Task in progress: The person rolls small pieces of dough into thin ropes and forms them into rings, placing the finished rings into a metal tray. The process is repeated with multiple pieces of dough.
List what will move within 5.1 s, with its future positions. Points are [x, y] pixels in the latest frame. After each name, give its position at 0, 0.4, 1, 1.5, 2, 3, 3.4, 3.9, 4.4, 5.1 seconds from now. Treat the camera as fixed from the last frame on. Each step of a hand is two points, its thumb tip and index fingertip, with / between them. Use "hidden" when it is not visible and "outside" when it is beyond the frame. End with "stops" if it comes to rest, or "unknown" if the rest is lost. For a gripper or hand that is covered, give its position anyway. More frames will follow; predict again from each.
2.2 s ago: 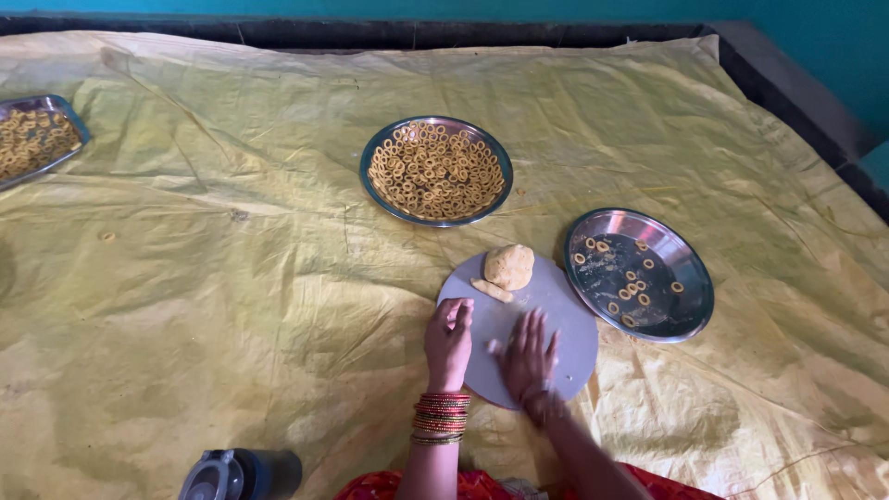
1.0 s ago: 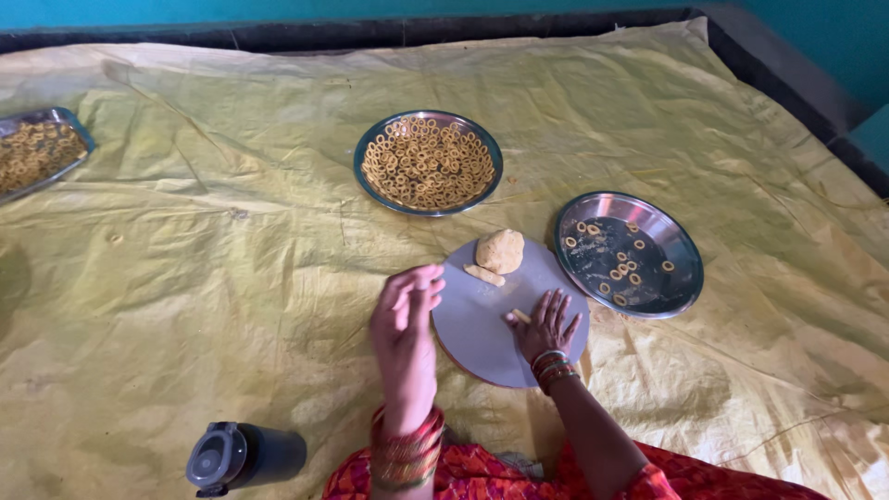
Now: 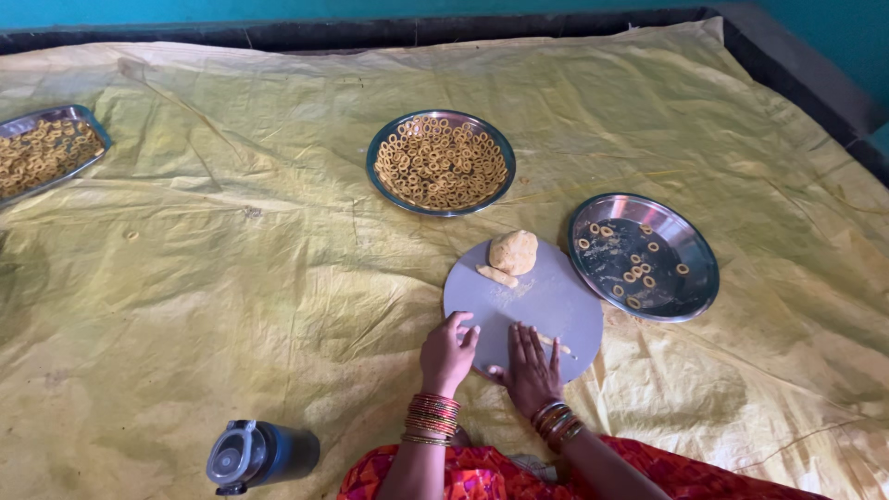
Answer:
thin rolled dough rope: [545, 340] [548, 336] [541, 339] [540, 343] [532, 307] [499, 360] [498, 364] hidden hidden [516, 366]
short dough piece: hidden hidden hidden hidden hidden hidden [559, 294] [525, 268] stops
left hand: [477, 329]/[469, 317] [482, 330]/[474, 319] [483, 331]/[476, 320] [482, 334]/[475, 324] [482, 335]/[475, 326] [497, 359]/[497, 366] [505, 365]/[503, 370] [500, 360]/[482, 318] [488, 342]/[454, 303] [466, 315]/[448, 292]
right hand: [492, 361]/[517, 321] [492, 335]/[526, 299] [484, 349]/[516, 312] [558, 351]/[555, 333] [504, 307]/[535, 273] [511, 363]/[513, 358] [571, 281]/[558, 287] [508, 374]/[492, 359] [499, 387]/[515, 344] [485, 409]/[517, 361]

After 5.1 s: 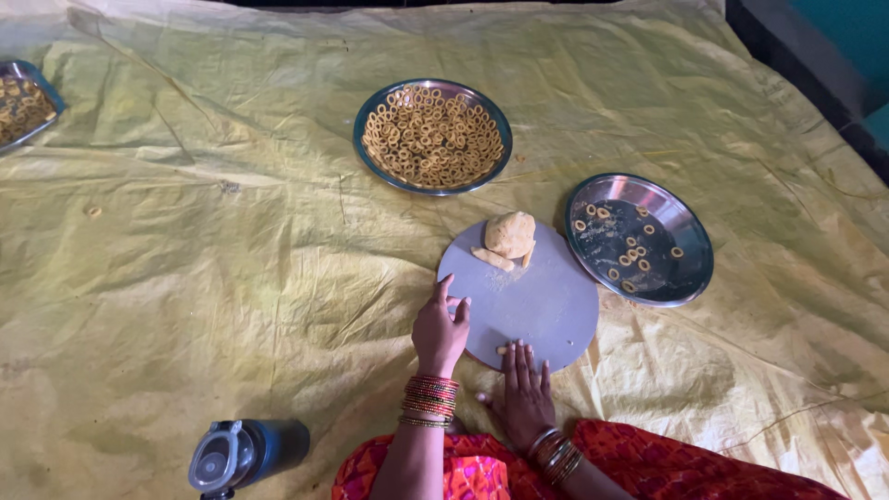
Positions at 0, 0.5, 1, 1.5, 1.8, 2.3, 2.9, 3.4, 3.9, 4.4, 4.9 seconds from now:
thin rolled dough rope: [514, 351] [515, 325] hidden hidden hidden hidden [524, 304] [520, 319] [528, 316] [532, 308] [528, 305]
left hand: [467, 300]/[448, 275] [466, 295]/[453, 279] [468, 290]/[456, 281] [470, 296]/[458, 285] [470, 298]/[460, 290] [478, 304]/[470, 300] [483, 313]/[472, 309] [484, 316]/[473, 310] [487, 322]/[476, 312] stops
right hand: [481, 394]/[515, 346] [482, 346]/[516, 302] [478, 347]/[502, 299] [472, 386]/[500, 336] [486, 311]/[518, 274] [493, 309]/[524, 274] [497, 309]/[535, 279] [487, 349]/[525, 310] [481, 344]/[512, 303] [486, 325]/[519, 285] [492, 317]/[526, 279]

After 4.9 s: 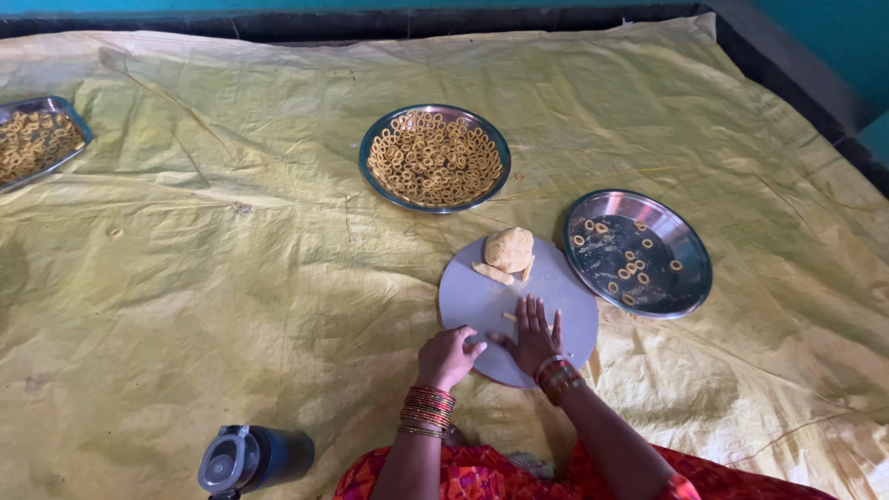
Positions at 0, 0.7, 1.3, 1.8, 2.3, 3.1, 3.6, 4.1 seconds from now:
thin rolled dough rope: [526, 322] [532, 321] [529, 330] [529, 343] [537, 323] [537, 326] [536, 323] [532, 332]
left hand: [485, 345]/[474, 334] [484, 346]/[474, 334] [485, 351]/[474, 338] [485, 351]/[474, 336] [486, 350]/[475, 336] [487, 348]/[476, 335] [488, 351]/[476, 336] [470, 330]/[459, 319]
right hand: [491, 336]/[524, 297] [503, 334]/[536, 300] [505, 350]/[539, 318] [507, 379]/[543, 342] [516, 337]/[552, 307] [491, 335]/[521, 298] [486, 323]/[517, 289] [481, 346]/[508, 305]

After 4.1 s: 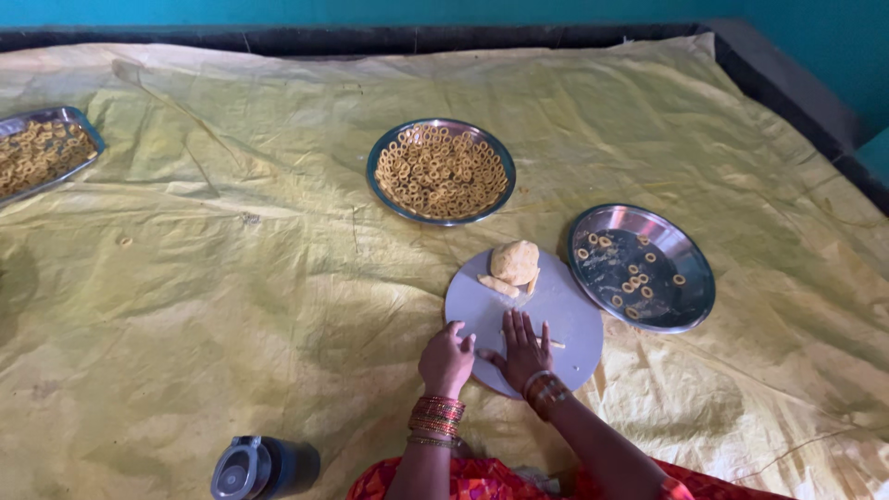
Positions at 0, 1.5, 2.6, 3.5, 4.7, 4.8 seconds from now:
left hand: [472, 335]/[461, 324] [481, 338]/[472, 329] [478, 344]/[466, 334] [482, 348]/[470, 337] stops
right hand: [482, 352]/[509, 311] [472, 395]/[499, 347] [506, 345]/[537, 309] [518, 386]/[552, 344] [531, 384]/[564, 341] [532, 396]/[561, 351]

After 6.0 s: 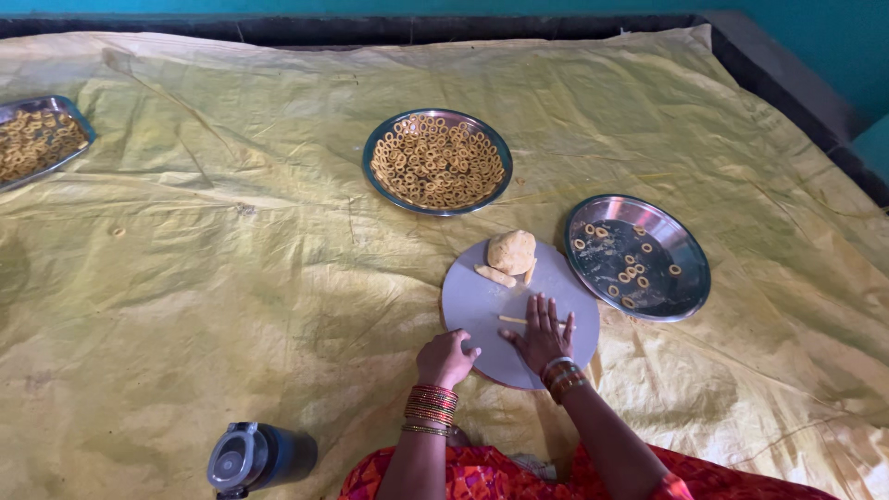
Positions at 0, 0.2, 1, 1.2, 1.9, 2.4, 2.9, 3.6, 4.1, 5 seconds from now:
thin rolled dough rope: [535, 322] [535, 344] [535, 350] [538, 350] [531, 336] [534, 355] [532, 347] [529, 342] [528, 342] [526, 322]
left hand: [478, 349]/[465, 337] [481, 349]/[467, 337] [477, 344]/[466, 335] [477, 343]/[466, 333] [476, 347]/[465, 337] [456, 319]/[444, 300] [463, 325]/[450, 309] [467, 326]/[457, 317] [465, 328]/[457, 321] [466, 334]/[458, 326]
right hand: [501, 330]/[534, 297] [508, 383]/[537, 336] [487, 392]/[518, 344] [479, 398]/[501, 344] [474, 363]/[490, 317] [469, 402]/[495, 352] [476, 381]/[505, 335] [472, 387]/[494, 337] [470, 380]/[490, 332] [486, 340]/[515, 301]

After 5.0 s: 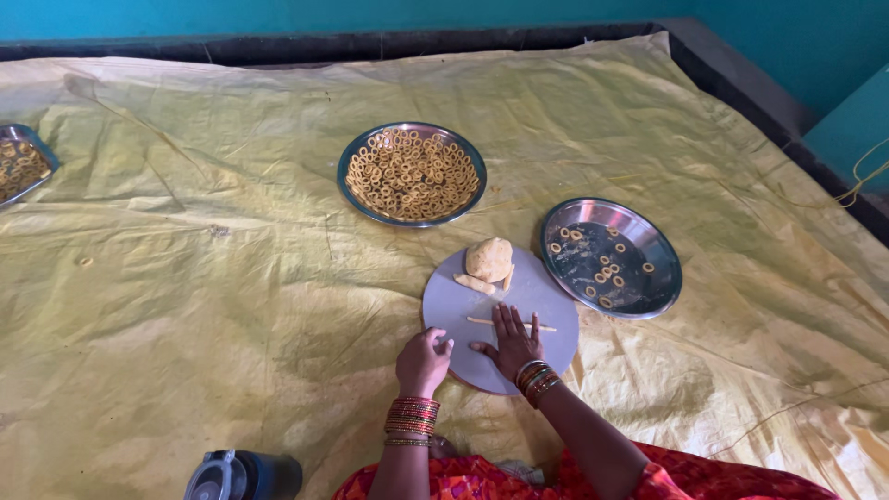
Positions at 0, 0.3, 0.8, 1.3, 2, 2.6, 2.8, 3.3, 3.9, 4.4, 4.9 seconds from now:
thin rolled dough rope: [511, 325] [510, 346] [509, 346] [509, 346] [509, 346] [509, 346] [509, 346] [504, 331] [505, 335] [508, 352] [503, 322]
left hand: [451, 341]/[442, 333] [454, 344]/[445, 335] [456, 365]/[448, 356] [524, 476]/[512, 471] [579, 499]/[534, 478] [523, 485]/[520, 480] [556, 486]/[519, 476] [549, 477]/[509, 454] [481, 339]/[477, 334] [469, 334]/[467, 329] [468, 329]/[469, 325]
right hand: [471, 346]/[498, 305] [477, 396]/[500, 349] [482, 408]/[502, 368] [534, 396]/[539, 383] [564, 383]/[562, 382] [555, 397]/[551, 374] [559, 373]/[543, 366] [480, 361]/[505, 318] [485, 360]/[495, 312] [495, 398]/[502, 347] [503, 363]/[516, 320]

